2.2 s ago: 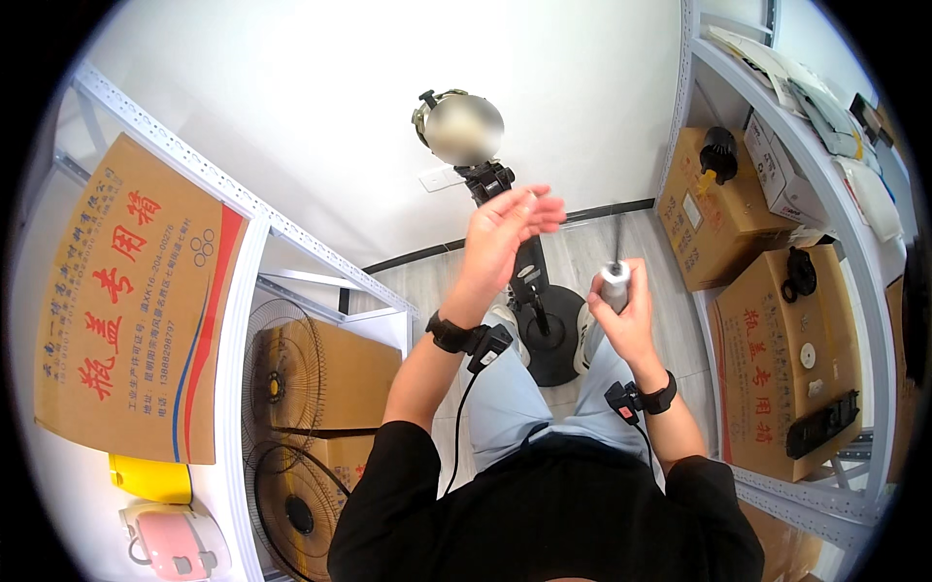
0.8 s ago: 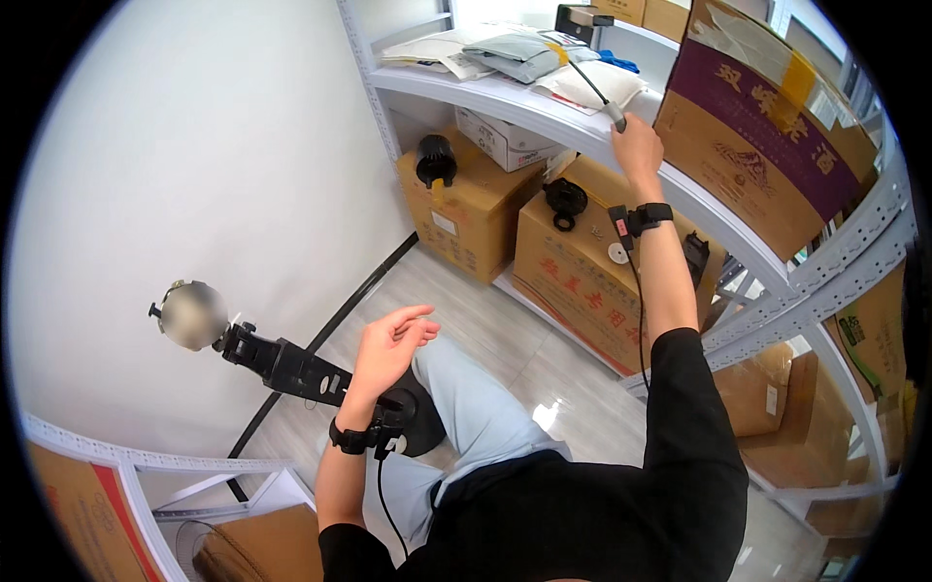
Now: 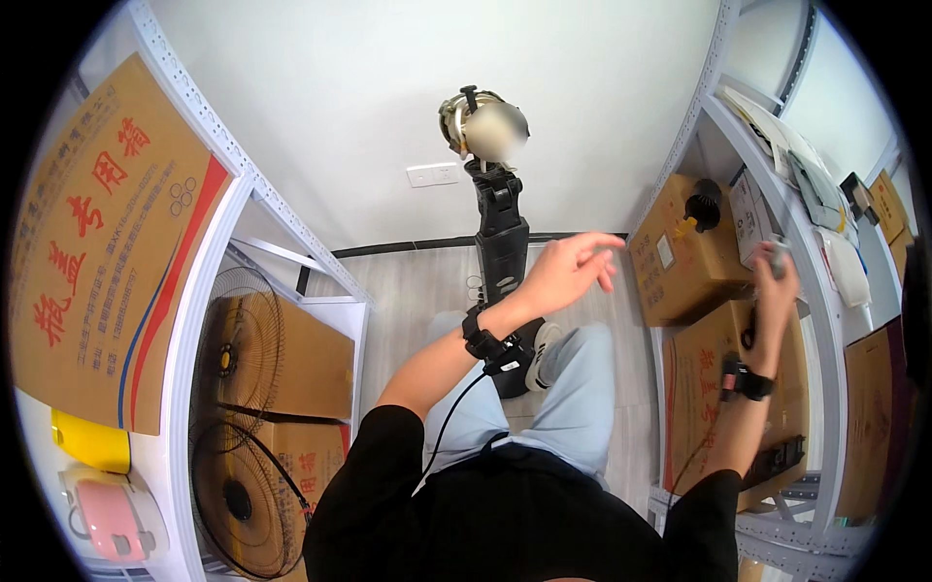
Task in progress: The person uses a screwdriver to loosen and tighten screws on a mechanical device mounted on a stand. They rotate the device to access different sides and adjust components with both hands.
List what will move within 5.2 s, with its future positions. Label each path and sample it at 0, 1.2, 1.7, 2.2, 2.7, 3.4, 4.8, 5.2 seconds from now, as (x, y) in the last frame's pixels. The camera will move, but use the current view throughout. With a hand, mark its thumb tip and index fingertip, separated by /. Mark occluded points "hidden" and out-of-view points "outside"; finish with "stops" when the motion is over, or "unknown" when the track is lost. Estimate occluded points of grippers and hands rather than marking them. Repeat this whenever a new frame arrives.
screwdriver with grey and white handle: (778, 253) (535, 147) (567, 186) (602, 219) (743, 332) (767, 469) (756, 454) (756, 454)
left hand: (608, 255)/(620, 250) (502, 152)/(451, 112) (491, 176)/(447, 147) (509, 191)/(471, 157) (490, 179)/(459, 156) (491, 175)/(473, 158) (518, 192)/(478, 162) (518, 193)/(479, 163)
right hand: (760, 250)/(763, 247) (559, 178)/(561, 160) (567, 209)/(567, 193) (577, 233)/(574, 222) (730, 329)/(729, 332) (761, 462)/(762, 476) (528, 176)/(534, 198) (531, 193)/(527, 181)

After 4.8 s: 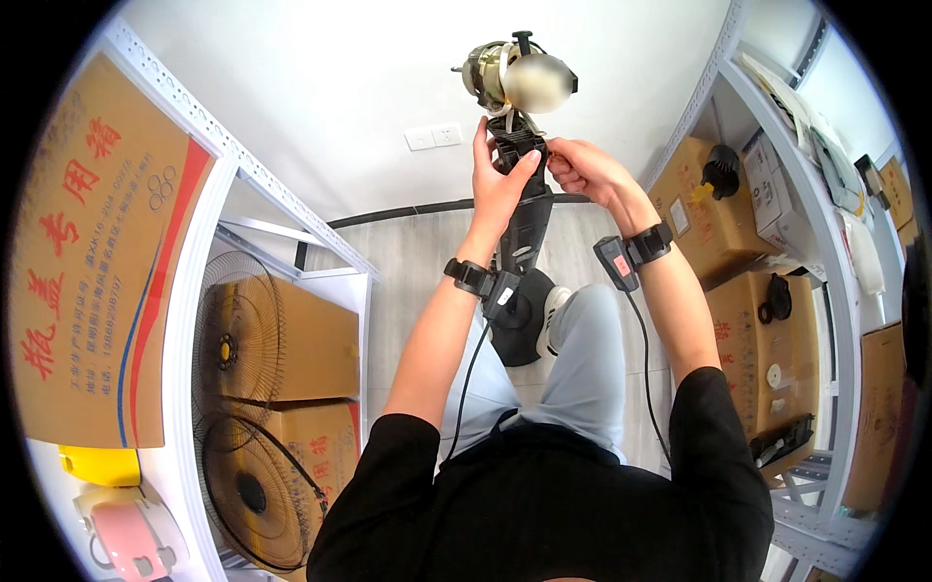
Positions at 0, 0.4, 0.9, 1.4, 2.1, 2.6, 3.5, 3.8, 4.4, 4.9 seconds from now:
black pedestal fan stand with exposed motor: (527, 201) (528, 199) (530, 195) (532, 192) (544, 180) (532, 190) (534, 186) (528, 187) (530, 190) (537, 190)
left hand: (535, 155)/(486, 121) (535, 156)/(486, 123) (539, 153)/(487, 121) (542, 153)/(486, 119) (553, 165)/(498, 123) (545, 164)/(488, 122) (542, 161)/(487, 122) (538, 161)/(485, 124) (541, 161)/(485, 124) (547, 159)/(490, 120)
right hand: (544, 137)/(551, 160) (548, 155)/(542, 141) (552, 156)/(550, 140) (557, 159)/(555, 145) (569, 163)/(565, 150) (554, 158)/(560, 171) (548, 169)/(548, 141) (539, 163)/(542, 143) (545, 142)/(562, 165) (557, 155)/(555, 151)

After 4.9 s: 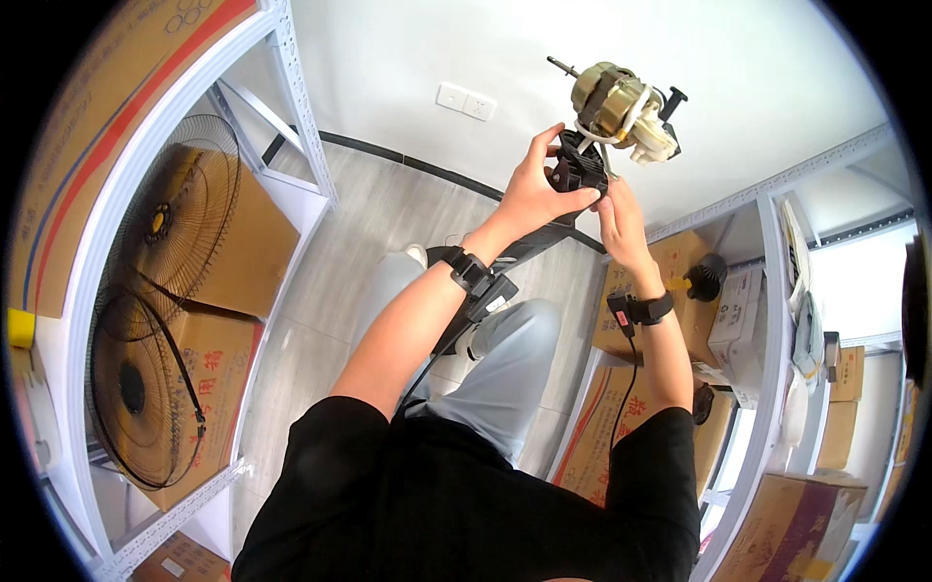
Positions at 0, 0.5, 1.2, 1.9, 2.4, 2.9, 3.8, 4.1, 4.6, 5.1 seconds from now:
left hand: (595, 197)/(559, 127) (595, 198)/(561, 131) (594, 196)/(558, 129) (594, 197)/(559, 127) (596, 208)/(568, 132) (597, 210)/(568, 134) (597, 207)/(565, 133) (597, 213)/(564, 133) (590, 219)/(570, 134) (576, 215)/(563, 131)
right hand: (598, 195)/(597, 189) (607, 184)/(599, 198) (611, 176)/(593, 186) (608, 175)/(616, 208) (612, 186)/(613, 216) (607, 210)/(612, 194) (605, 207)/(610, 197) (614, 193)/(606, 216) (613, 204)/(605, 193) (621, 187)/(604, 193)

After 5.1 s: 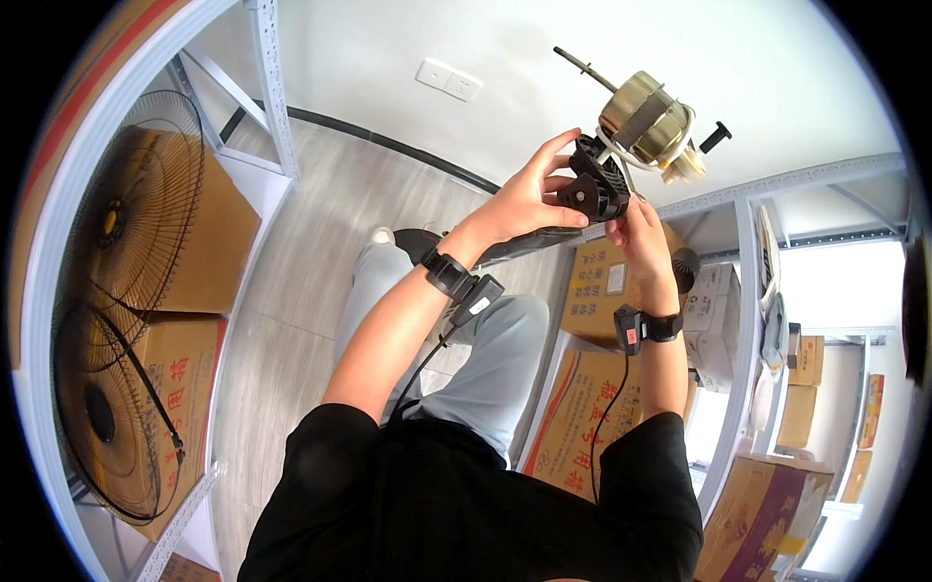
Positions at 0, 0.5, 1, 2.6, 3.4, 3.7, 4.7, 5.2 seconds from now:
left hand: (586, 224)/(576, 133) (576, 207)/(579, 135) (578, 197)/(573, 133) (576, 198)/(569, 133) (592, 228)/(571, 133) (590, 229)/(573, 135) (598, 232)/(565, 145) (591, 229)/(566, 152)
right hand: (624, 193)/(605, 197) (625, 201)/(613, 192) (623, 199)/(606, 192) (620, 192)/(602, 193) (617, 206)/(610, 188) (609, 212)/(609, 189) (614, 194)/(602, 189) (615, 185)/(601, 186)

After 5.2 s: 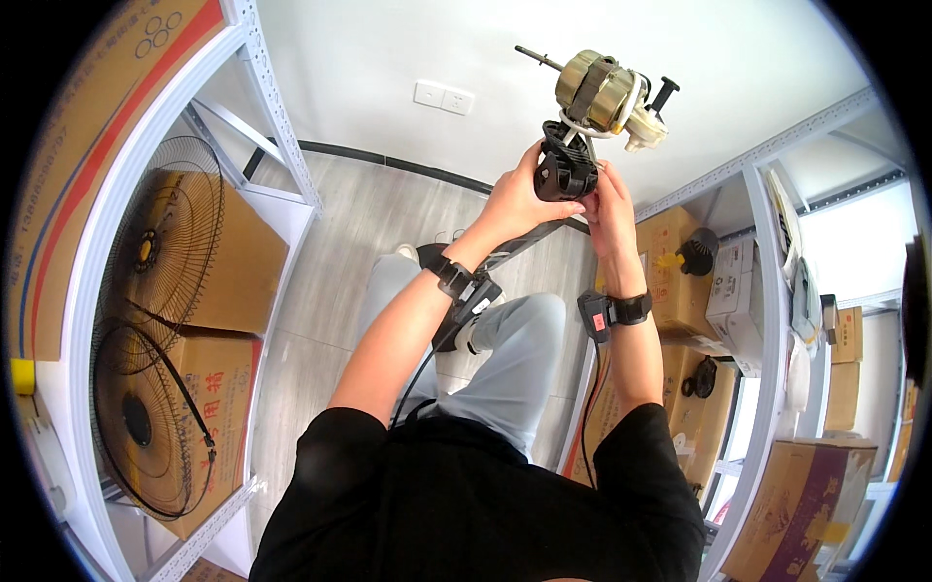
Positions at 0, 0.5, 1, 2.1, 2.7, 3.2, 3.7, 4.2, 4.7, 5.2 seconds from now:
black pedestal fan stand with exposed motor: (548, 217) (550, 218) (550, 218) (548, 220) (533, 221) (514, 216) (500, 226) (497, 220) (503, 223) (508, 217)
left hand: (578, 211)/(544, 142) (581, 212)/(546, 141) (582, 211)/(546, 147) (578, 215)/(545, 145) (546, 218)/(552, 196) (532, 216)/(559, 199) (524, 222)/(540, 196) (535, 203)/(526, 181) (531, 199)/(514, 162) (535, 188)/(520, 164)
right hand: (597, 165)/(583, 168) (602, 168)/(583, 168) (599, 167)/(582, 172) (600, 166)/(600, 199) (586, 198)/(571, 206) (477, 237)/(554, 212) (462, 242)/(528, 201) (485, 249)/(499, 188) (490, 248)/(516, 193) (497, 235)/(516, 176)

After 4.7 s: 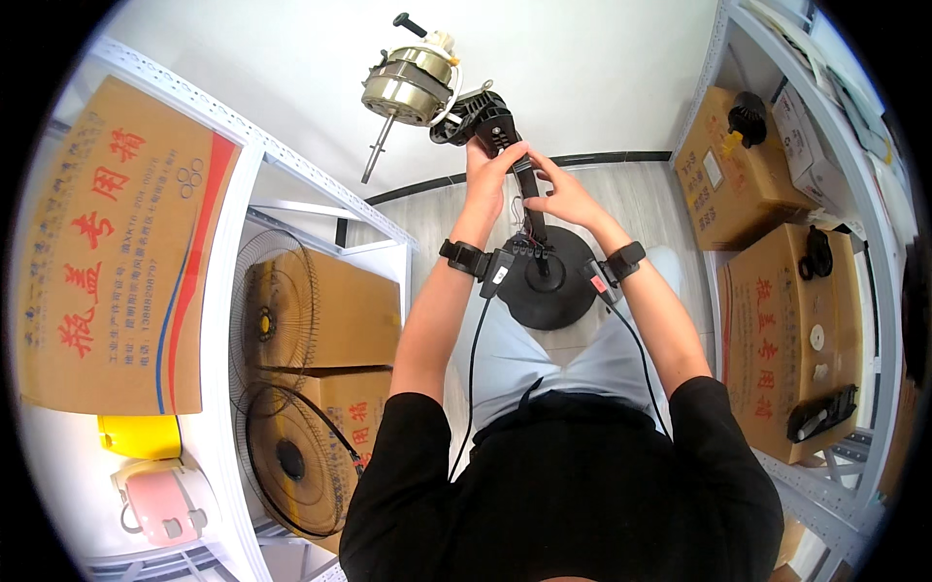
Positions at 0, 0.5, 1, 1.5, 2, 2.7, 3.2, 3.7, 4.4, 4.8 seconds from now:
screwdriver with grey and white handle: (818, 418) (818, 418) (818, 418) (818, 418) (818, 418) (822, 413) (813, 336) (581, 231) (561, 226) (555, 228)
left hand: (524, 145)/(496, 125) (517, 134)/(499, 123) (508, 141)/(497, 126) (518, 143)/(510, 132) (503, 141)/(494, 128) (499, 134)/(490, 123) (525, 145)/(501, 128) (513, 162)/(473, 134) (526, 152)/(539, 172) (522, 150)/(535, 170)
right hand: (527, 204)/(527, 149) (520, 189)/(517, 135) (515, 197)/(516, 143) (526, 202)/(535, 146) (771, 184)/(778, 167) (812, 410)/(818, 416) (811, 340)/(820, 329) (595, 257)/(579, 213) (572, 242)/(556, 207) (574, 235)/(556, 212)

